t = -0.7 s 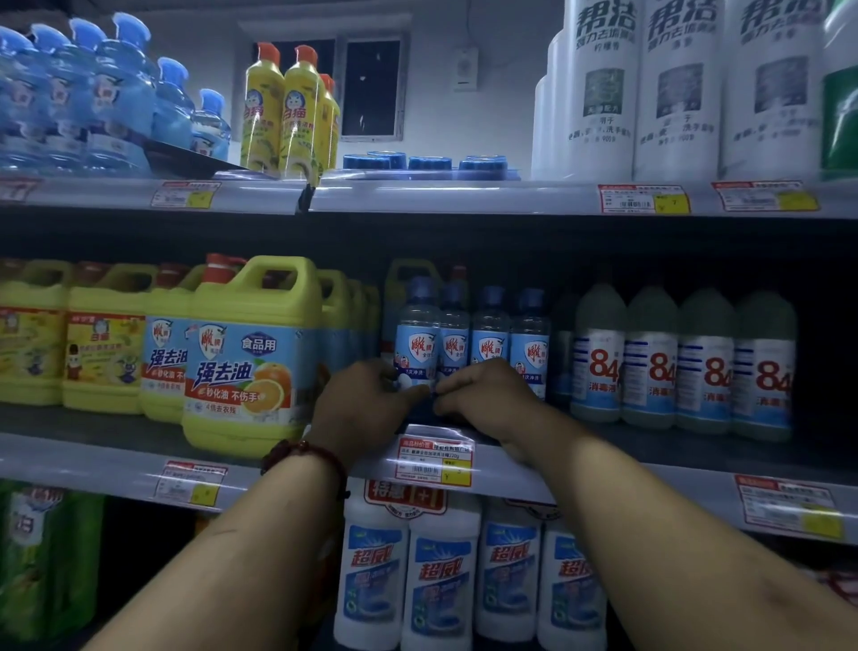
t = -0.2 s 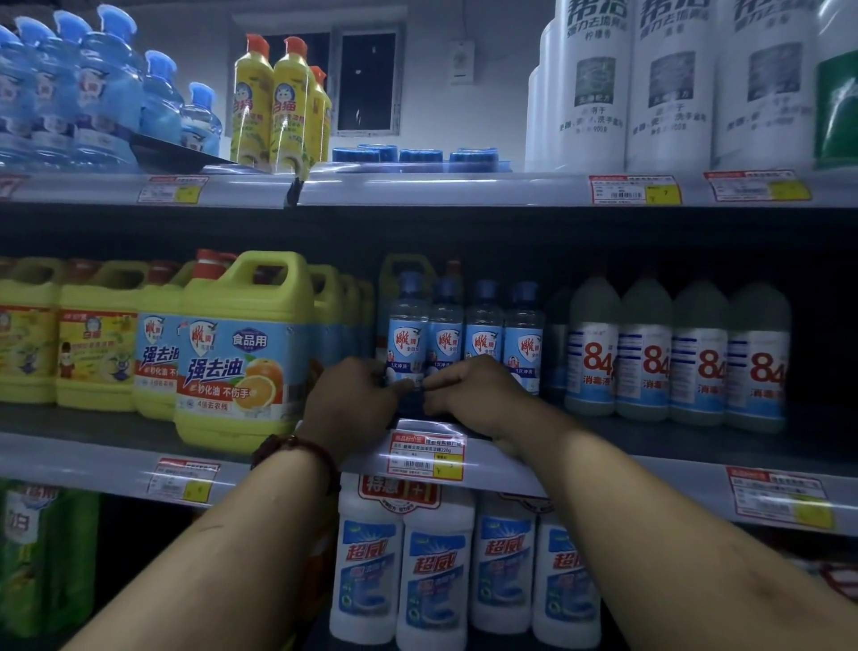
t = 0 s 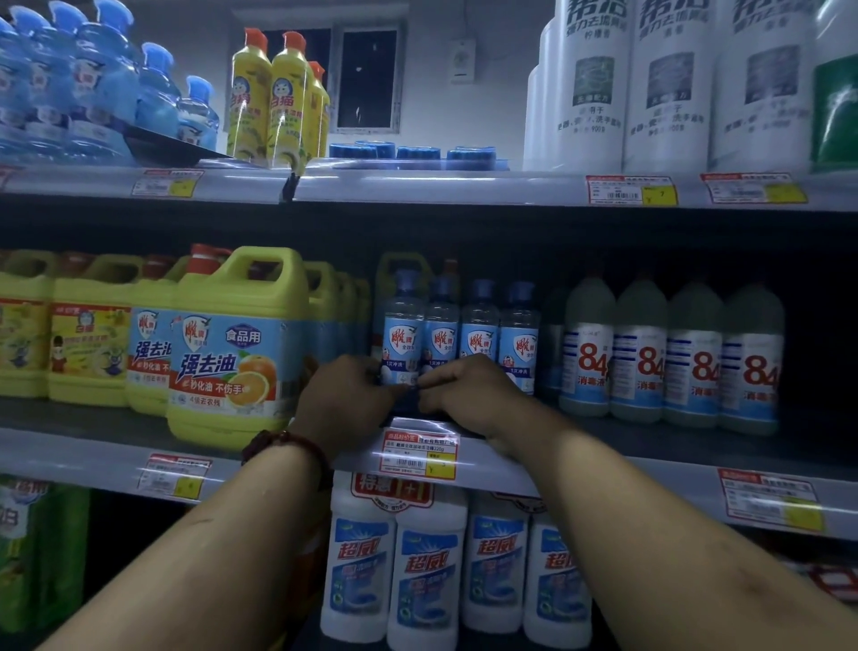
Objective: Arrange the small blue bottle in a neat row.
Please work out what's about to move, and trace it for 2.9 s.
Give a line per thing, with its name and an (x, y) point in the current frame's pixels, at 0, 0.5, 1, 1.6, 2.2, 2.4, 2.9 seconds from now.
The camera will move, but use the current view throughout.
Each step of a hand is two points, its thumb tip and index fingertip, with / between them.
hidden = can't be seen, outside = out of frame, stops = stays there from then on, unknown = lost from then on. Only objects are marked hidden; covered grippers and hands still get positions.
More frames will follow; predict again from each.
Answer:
left hand: (408, 384)/(397, 386) (409, 383)/(396, 376) (411, 386)/(397, 377) (403, 384)/(393, 380) (414, 383)/(395, 372) (411, 383)/(394, 373) (415, 360)/(400, 350)
right hand: (422, 407)/(416, 382) (423, 397)/(419, 378) (516, 381)/(534, 384) (514, 376)/(534, 377) (485, 392)/(500, 384) (484, 392)/(498, 382) (497, 373)/(504, 366)

